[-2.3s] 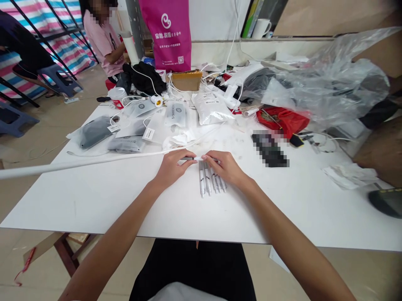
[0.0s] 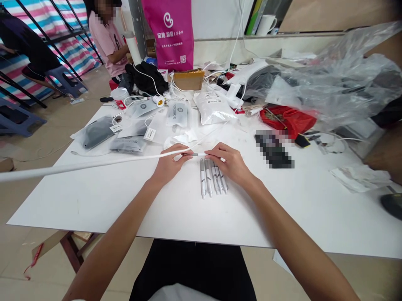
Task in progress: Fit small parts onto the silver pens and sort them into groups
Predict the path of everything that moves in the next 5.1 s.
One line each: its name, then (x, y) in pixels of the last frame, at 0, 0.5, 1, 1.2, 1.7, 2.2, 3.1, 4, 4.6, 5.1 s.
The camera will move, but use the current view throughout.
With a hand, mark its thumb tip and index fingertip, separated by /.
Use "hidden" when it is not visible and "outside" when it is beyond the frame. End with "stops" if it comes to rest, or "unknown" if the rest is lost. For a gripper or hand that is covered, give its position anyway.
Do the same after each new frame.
silver and white pen: (206, 155) (208, 153) (215, 149) (225, 144) (243, 146) (235, 151) (230, 149) (202, 157) (206, 158) (193, 167)
grey pen cap: (190, 155) (182, 156) (184, 162) (188, 163) (187, 163) (192, 170) (193, 170) (188, 149) hidden hidden
left hand: (194, 155)/(194, 155) (192, 155)/(193, 153) (196, 160)/(198, 156) (198, 162)/(201, 156) (195, 160)/(198, 155) (205, 171)/(207, 161) (206, 172)/(206, 164) (190, 148)/(190, 145) (202, 162)/(204, 156) (194, 169)/(196, 167)
right hand: (209, 157)/(203, 155) (210, 153)/(207, 152) (218, 143)/(219, 144) (242, 128)/(234, 140) (265, 125)/(260, 143) (253, 128)/(249, 147) (250, 126)/(244, 141) (212, 155)/(200, 159) (204, 166)/(202, 163) (200, 172)/(198, 168)

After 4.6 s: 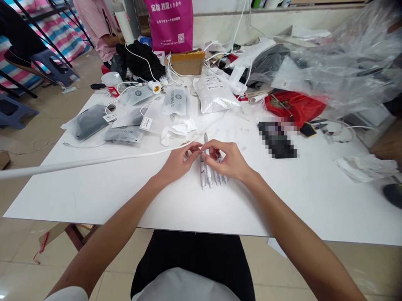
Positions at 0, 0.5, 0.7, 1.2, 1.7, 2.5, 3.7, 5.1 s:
silver and white pen: (206, 148) (192, 158) (187, 172) (187, 175) (186, 174) (182, 177) stops
silver and white pen: (203, 173) (203, 173) (200, 173) (192, 173) (192, 173) (186, 176) stops
silver and white pen: (209, 175) (209, 175) (209, 175) (209, 175) (210, 169) (215, 143) (204, 152) (211, 139)
left hand: (202, 152)/(204, 147) (194, 160)/(196, 158) (190, 159)/(193, 157) (199, 155)/(195, 151) (194, 155)/(194, 154) (196, 153)/(198, 145) (192, 144)/(186, 160) (202, 152)/(197, 153)
right hand: (205, 156)/(202, 154) (200, 163)/(198, 159) (197, 165)/(196, 159) (202, 160)/(207, 155) (204, 159)/(211, 161) (209, 147)/(211, 143) (201, 155)/(204, 153) (246, 119)/(204, 146)

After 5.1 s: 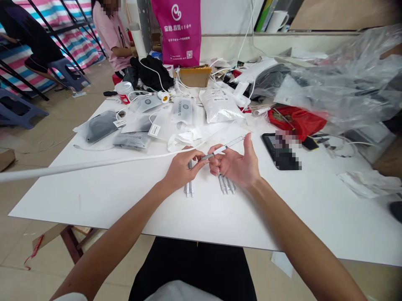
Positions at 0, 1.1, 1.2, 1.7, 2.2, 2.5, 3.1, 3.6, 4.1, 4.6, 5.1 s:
silver and white pen: (221, 149) (223, 148) (222, 150) (224, 152) (216, 154) (211, 156) (209, 156) (208, 157) (211, 152) (214, 150) (213, 150)
left hand: (208, 160)/(203, 161) (207, 160)/(207, 155) (205, 157)/(205, 158) (206, 154)/(202, 152) (200, 148)/(198, 155) (199, 149)/(192, 160) (205, 159)/(206, 153) (200, 154)/(203, 157) (199, 154)/(200, 154) (193, 151)/(198, 147) (195, 151)/(197, 151)
right hand: (252, 131)/(211, 154) (258, 131)/(214, 152) (235, 137)/(212, 152) (215, 151)/(214, 153) (219, 152)/(212, 153) (213, 157)/(206, 156) (212, 159)/(205, 157) (211, 160)/(205, 158) (215, 156)/(209, 154) (219, 153)/(214, 152) (220, 154)/(214, 152)

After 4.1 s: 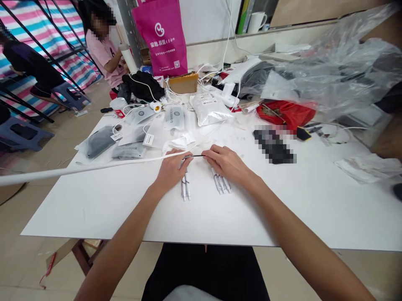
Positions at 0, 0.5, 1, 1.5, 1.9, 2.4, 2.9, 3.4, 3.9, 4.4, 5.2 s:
silver and white pen: (202, 156) (205, 153) (204, 153) (204, 154) (202, 155) (200, 157) (198, 161) (209, 153) (210, 159) (210, 149) (210, 161)
left hand: (191, 158)/(193, 158) (185, 156)/(191, 151) (187, 156)/(189, 156) (188, 156)/(190, 156) (191, 158)/(191, 152) (192, 160)/(193, 156) (195, 163)/(196, 159) (188, 157)/(191, 156) (193, 161)/(195, 161) (199, 164)/(202, 155) (195, 161)/(201, 156)
right hand: (207, 158)/(202, 157) (211, 155)/(206, 155) (211, 156)/(206, 155) (211, 156)/(206, 155) (209, 157)/(205, 157) (207, 159)/(202, 158) (202, 163)/(197, 161) (210, 154)/(206, 152) (202, 160)/(199, 152) (204, 154)/(212, 143) (200, 153)/(204, 153)

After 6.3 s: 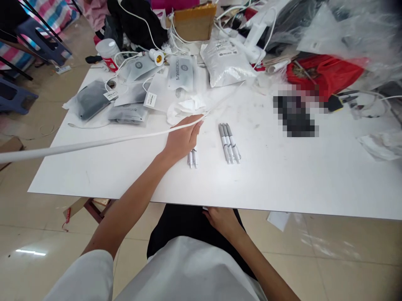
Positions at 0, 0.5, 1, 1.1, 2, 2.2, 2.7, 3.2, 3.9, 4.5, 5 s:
silver and white pen: hidden hidden (257, 133) (243, 110) (229, 127) (227, 131) (236, 123) (230, 127) (257, 113) (245, 103) (252, 109)
left hand: (201, 122)/(207, 117) (205, 128)/(211, 124) (208, 134)/(219, 129) (208, 131)/(216, 129) (217, 122)/(212, 127) (215, 126)/(209, 127) (209, 118)/(207, 126) (210, 124)/(209, 124) (209, 121)/(208, 124) (211, 123)/(211, 125) (214, 127)/(214, 128)

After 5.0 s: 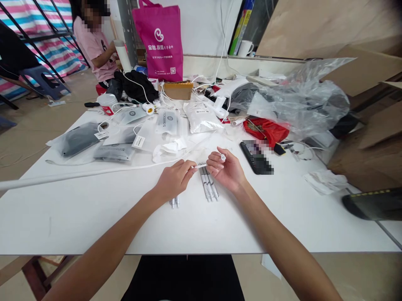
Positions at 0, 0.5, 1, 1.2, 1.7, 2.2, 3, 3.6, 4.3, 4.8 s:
silver and white pen: (222, 157) (209, 159) (204, 157) (206, 153) (205, 166) (205, 166) (205, 167) (204, 167) (213, 157) (206, 157)
left hand: (195, 169)/(195, 170) (192, 167)/(193, 167) (190, 162)/(192, 162) (189, 161)/(193, 161) (193, 163)/(196, 162) (194, 163)/(196, 164) (195, 162)/(194, 164) (195, 162)/(194, 163) (191, 160)/(191, 160) (195, 161)/(194, 162)
right hand: (217, 147)/(224, 158) (212, 147)/(211, 158) (207, 155)/(201, 152) (205, 164)/(201, 150) (198, 165)/(192, 158) (198, 166)/(191, 159) (198, 167)/(191, 157) (200, 166)/(192, 158) (206, 156)/(210, 157) (204, 161)/(201, 156)

